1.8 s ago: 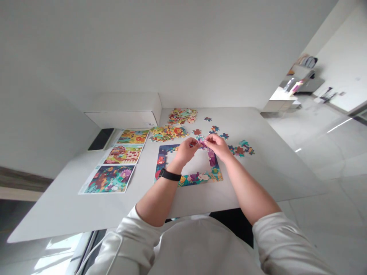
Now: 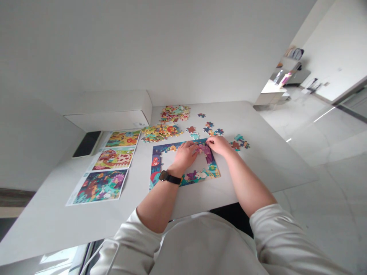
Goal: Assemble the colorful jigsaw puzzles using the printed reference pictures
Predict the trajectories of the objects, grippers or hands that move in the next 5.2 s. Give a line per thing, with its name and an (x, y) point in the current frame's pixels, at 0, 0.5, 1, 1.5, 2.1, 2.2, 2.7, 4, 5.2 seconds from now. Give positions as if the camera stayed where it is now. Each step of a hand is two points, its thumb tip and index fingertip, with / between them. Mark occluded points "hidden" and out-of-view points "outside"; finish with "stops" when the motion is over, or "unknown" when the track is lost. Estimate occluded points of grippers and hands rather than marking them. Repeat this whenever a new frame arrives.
left hand: (195, 152)/(199, 148) (196, 153)/(201, 150) (198, 153)/(202, 152) (198, 156)/(202, 152) (201, 159)/(202, 151) (201, 156)/(201, 146) (176, 150)/(178, 145) (177, 152)/(179, 148) (177, 153)/(179, 148)
right hand: (207, 143)/(205, 145) (206, 146)/(203, 144) (203, 147)/(201, 144) (202, 146)/(201, 143) (203, 146)/(201, 142) (203, 146)/(201, 142) (211, 138)/(208, 136) (236, 146)/(238, 145) (234, 144)/(235, 145)

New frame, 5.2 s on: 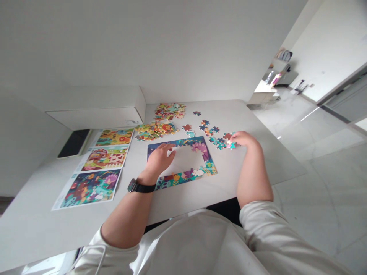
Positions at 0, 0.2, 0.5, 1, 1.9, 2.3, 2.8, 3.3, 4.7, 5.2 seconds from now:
teal patterned puzzle piece: (231, 144) (224, 135) (198, 138) (183, 146) (186, 146) (192, 151) (198, 155) stops
left hand: (173, 151)/(175, 147) (173, 151)/(176, 146) (175, 149)/(177, 145) (177, 147)/(174, 145) (179, 149)/(178, 144) (190, 155)/(192, 149) (194, 158)/(197, 152) (194, 158)/(198, 155) stops
right hand: (229, 142)/(231, 143) (223, 130)/(225, 132) (201, 135)/(203, 135) (186, 148)/(189, 146) (188, 145)/(190, 145) (194, 148)/(194, 147) (202, 144)/(203, 145) (204, 150)/(204, 150) (203, 154)/(203, 150) (202, 154)/(203, 150)

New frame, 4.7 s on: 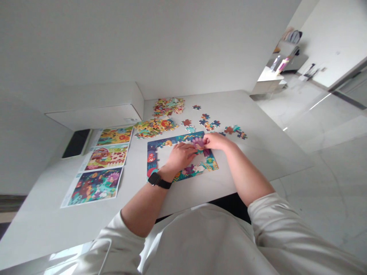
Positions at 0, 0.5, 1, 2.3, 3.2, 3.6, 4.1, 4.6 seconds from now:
orange patterned puzzle piece: (209, 127) (209, 127) (209, 127) hidden (214, 129) (214, 130) (213, 129) (200, 127)
left hand: (194, 155)/(198, 153) (194, 155)/(198, 151) (195, 157)/(200, 153) (152, 129)/(149, 132) (139, 127)/(137, 131) (140, 127)/(138, 131) (143, 129)/(142, 132) (148, 128)/(146, 132)
right hand: (203, 149)/(204, 146) (203, 149)/(203, 145) (200, 148)/(203, 145) (207, 131)/(204, 129) (211, 131)/(213, 130) (211, 132)/(212, 128) (210, 133)/(213, 129) (200, 126)/(205, 126)

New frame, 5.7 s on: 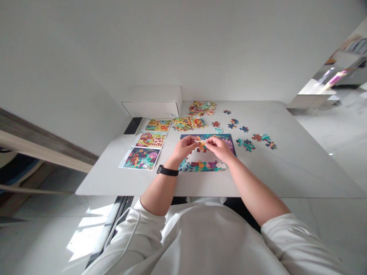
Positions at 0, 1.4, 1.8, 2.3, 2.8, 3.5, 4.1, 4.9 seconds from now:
orange patterned puzzle piece: (202, 144) (199, 157) stops
left hand: (201, 143)/(198, 143) (195, 157)/(195, 156) (195, 160)/(195, 156) (197, 154)/(196, 154) (199, 137)/(199, 138) (200, 136)/(200, 138) (200, 135)/(200, 137) (192, 129)/(192, 127)
right hand: (204, 145)/(206, 146) (202, 159)/(201, 156) (201, 161)/(201, 156) (200, 160)/(201, 155) (204, 148)/(202, 146) (214, 139)/(212, 135) (271, 136)/(268, 132) (257, 135)/(258, 133)

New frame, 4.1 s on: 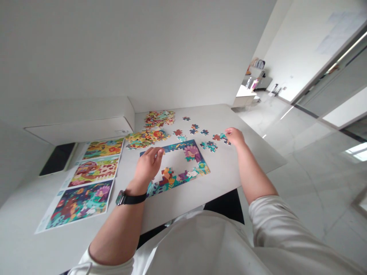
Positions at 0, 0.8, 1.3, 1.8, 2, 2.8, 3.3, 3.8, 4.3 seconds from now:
reddish-brown puzzle piece: (216, 137) (216, 134) (171, 153) (167, 157) (166, 158) (165, 157) (161, 162) (155, 165) (155, 171)
left hand: (162, 150)/(164, 152) (151, 146)/(152, 142) (151, 146)/(151, 150) (163, 155)/(161, 156) (163, 156)/(160, 158) (154, 148)/(154, 153) (161, 160)/(159, 161) (152, 160)/(150, 160) (148, 163)/(141, 156)
right hand: (226, 135)/(223, 132) (216, 136)/(217, 134) (173, 152)/(175, 150) (169, 155)/(171, 154) (169, 154)/(171, 153) (169, 156)/(171, 154) (166, 161)/(166, 158) (162, 168)/(157, 165) (161, 170)/(156, 170)

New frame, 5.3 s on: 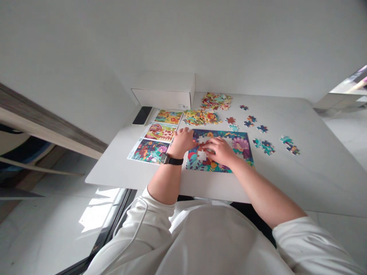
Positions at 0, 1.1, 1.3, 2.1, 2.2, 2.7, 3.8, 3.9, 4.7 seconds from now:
reddish-brown puzzle piece with teal edge: (231, 120) (231, 120) (231, 120) (231, 120) (231, 120) (230, 121) (231, 122) (226, 129) (212, 143)
left hand: (197, 144)/(195, 133) (197, 145)/(197, 144) (196, 141)/(197, 140) (209, 133)/(208, 136) (205, 130)/(205, 133) (201, 128)/(200, 133) (207, 126)/(205, 128) (209, 125)/(207, 128) (214, 143)/(209, 143)
right hand: (205, 151)/(201, 149) (205, 153)/(202, 151) (205, 151)/(203, 150) (243, 122)/(241, 120) (253, 118)/(250, 115) (231, 121)/(229, 116) (233, 120)/(232, 115) (229, 126)/(227, 121) (214, 141)/(213, 137)

